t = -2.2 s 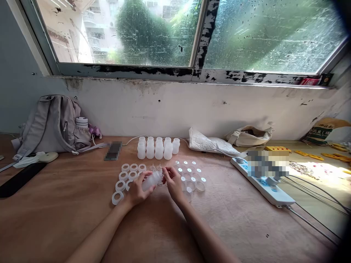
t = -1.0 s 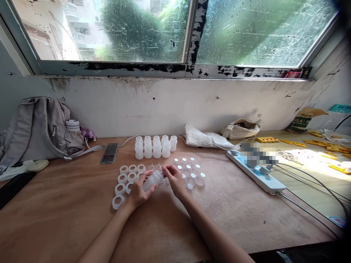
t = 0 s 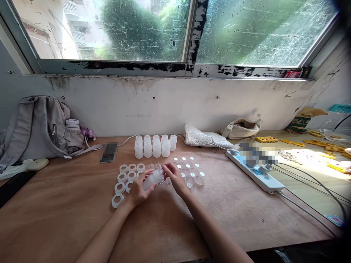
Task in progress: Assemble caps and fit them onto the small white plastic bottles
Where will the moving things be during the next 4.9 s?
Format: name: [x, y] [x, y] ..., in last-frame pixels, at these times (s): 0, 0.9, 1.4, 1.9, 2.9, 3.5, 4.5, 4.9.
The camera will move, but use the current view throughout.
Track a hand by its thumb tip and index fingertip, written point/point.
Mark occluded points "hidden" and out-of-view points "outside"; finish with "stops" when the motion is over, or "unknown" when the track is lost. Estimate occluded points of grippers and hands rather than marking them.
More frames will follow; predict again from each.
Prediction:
small white plastic bottle: [150, 181] [151, 181] [152, 183] [155, 194] [155, 188] [156, 191] [153, 190] [150, 186]
white collar with clear nipple: [159, 175] [159, 176] [159, 175] [159, 177] [165, 184] [166, 189] [162, 190] [158, 185]
clear dome cap: [189, 188] [189, 188] [189, 188] [189, 188] [186, 193] [173, 187] [165, 191] [162, 186]
left hand: [155, 184]/[154, 172] [157, 188]/[154, 171] [159, 187]/[155, 173] [164, 197]/[161, 190] [153, 192]/[156, 180] [152, 195]/[158, 183] [150, 191]/[155, 181] [142, 185]/[152, 178]
right hand: [163, 167]/[162, 169] [161, 168]/[163, 173] [159, 173]/[157, 170] [156, 179]/[155, 175] [189, 191]/[182, 183] [179, 187]/[180, 182] [164, 168]/[158, 180] [162, 167]/[156, 178]

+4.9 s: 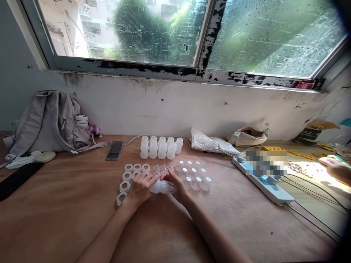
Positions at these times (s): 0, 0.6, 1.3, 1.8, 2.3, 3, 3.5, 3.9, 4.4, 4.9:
small white plastic bottle: [156, 187] [159, 191] [137, 158] [135, 149] [136, 149] [137, 153] stops
white collar with clear nipple: [165, 187] [168, 191] [138, 148] [136, 142] [136, 142] [138, 145] stops
clear dome cap: [170, 188] [173, 191] [138, 145] [135, 139] [136, 140] [138, 142] stops
white plastic collar ring: [121, 199] [121, 199] [121, 199] [121, 199] [121, 199] [121, 199] [140, 187] [158, 174] [161, 182] [159, 178]
clear silicone nipple: hidden hidden hidden hidden hidden [172, 181] [173, 180] [174, 177] [169, 178] [165, 178]
left hand: [148, 186]/[158, 179] [148, 188]/[161, 182] [141, 162]/[136, 152] [140, 155]/[135, 149] [140, 155]/[133, 145] [126, 204]/[125, 194] [145, 193]/[149, 181] [162, 178]/[160, 169] [166, 188]/[165, 175] [163, 184]/[161, 172]
right hand: [170, 169]/[163, 180] [166, 178]/[166, 185] [171, 176]/[163, 176] [162, 181]/[158, 183] [168, 180]/[165, 176] [174, 182]/[174, 177] [172, 182]/[172, 180] [173, 173]/[173, 174] [172, 179]/[170, 172] [169, 184]/[165, 173]

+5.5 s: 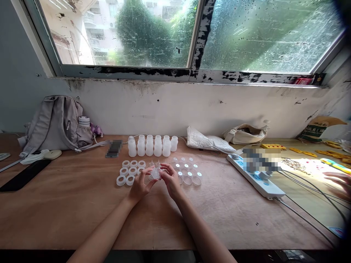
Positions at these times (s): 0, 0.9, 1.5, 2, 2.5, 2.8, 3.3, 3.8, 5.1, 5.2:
left hand: [155, 180]/[153, 170] [156, 179]/[154, 169] [158, 180]/[157, 169] [153, 174]/[155, 171] [153, 174]/[154, 174] [154, 174]/[154, 173] [153, 176]/[152, 177] [153, 174]/[154, 171] [155, 176]/[154, 177] [155, 175]/[154, 176]
right hand: [161, 172]/[162, 165] [159, 171]/[157, 170] [157, 173]/[158, 171] [155, 173]/[154, 173] [155, 174]/[156, 174] [156, 173]/[154, 172] [155, 175]/[153, 175] [155, 174]/[157, 171] [154, 174]/[157, 178] [155, 174]/[156, 177]

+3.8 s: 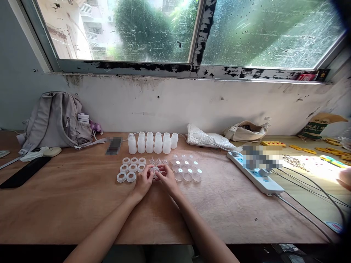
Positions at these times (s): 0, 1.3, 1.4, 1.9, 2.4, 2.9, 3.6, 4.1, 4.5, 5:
left hand: [153, 171]/[155, 168] [155, 173]/[154, 174] [155, 172]/[155, 173] [155, 171]/[155, 169] [154, 171]/[155, 173] [155, 172]/[154, 175] [155, 172]/[155, 174] [155, 172]/[154, 175] [155, 171]/[155, 169] [155, 172]/[155, 170]
right hand: [156, 171]/[157, 168] [155, 171]/[157, 175] [155, 171]/[156, 173] [157, 170]/[155, 169] [156, 170]/[156, 171] stops

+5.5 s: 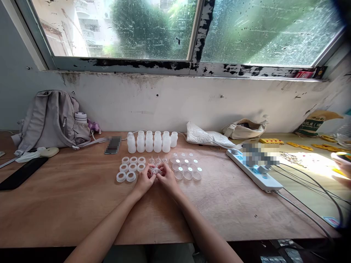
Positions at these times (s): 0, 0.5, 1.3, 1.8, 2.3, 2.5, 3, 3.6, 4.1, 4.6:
white plastic collar ring: [155, 172] [156, 171] [153, 173] [156, 169] [165, 166] [165, 166] [163, 167] [161, 165] [160, 167] [159, 168]
clear silicone nipple: [156, 171] [156, 170] [155, 171] [158, 167] [167, 165] [167, 165] [166, 166] stops
small white plastic bottle: [140, 145] [140, 145] [140, 145] [140, 145] [140, 145] [141, 146] [143, 176] [148, 168] [148, 173] [148, 174]
left hand: [155, 174]/[156, 168] [154, 171]/[156, 168] [153, 171]/[155, 167] [151, 169]/[154, 161] [142, 142]/[141, 137] [144, 141]/[143, 141] [143, 169]/[142, 168] [151, 174]/[149, 159] [151, 178]/[152, 165] [152, 178]/[152, 165]
right hand: [158, 174]/[158, 170] [158, 171]/[157, 169] [158, 168]/[158, 169] [162, 164]/[163, 167] [169, 161]/[169, 165] [170, 160]/[170, 165] [168, 161]/[168, 165] [167, 162]/[167, 162] [165, 163]/[165, 162] [165, 163]/[165, 163]

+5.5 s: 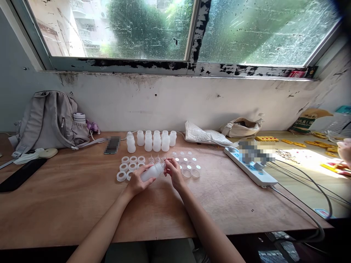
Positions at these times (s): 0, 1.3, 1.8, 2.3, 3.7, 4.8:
white plastic collar ring: [161, 168] [159, 167] [161, 173] [161, 171] [155, 163] [159, 166]
clear silicone nipple: [164, 166] [162, 165] hidden hidden [158, 160] [163, 163]
small white plastic bottle: [150, 173] [150, 173] [154, 186] [155, 178] [147, 168] [150, 170]
clear dome cap: [179, 172] [179, 172] [179, 172] [179, 172] [163, 158] [164, 164]
left hand: [154, 178]/[154, 166] [157, 178]/[154, 167] [161, 190]/[162, 185] [160, 185]/[159, 171] [151, 171]/[147, 161] [151, 173]/[150, 162]
right hand: [166, 160]/[166, 164] [160, 166]/[159, 161] [158, 171]/[157, 168] [157, 168]/[157, 166] [167, 158]/[166, 151] [168, 157]/[165, 157]

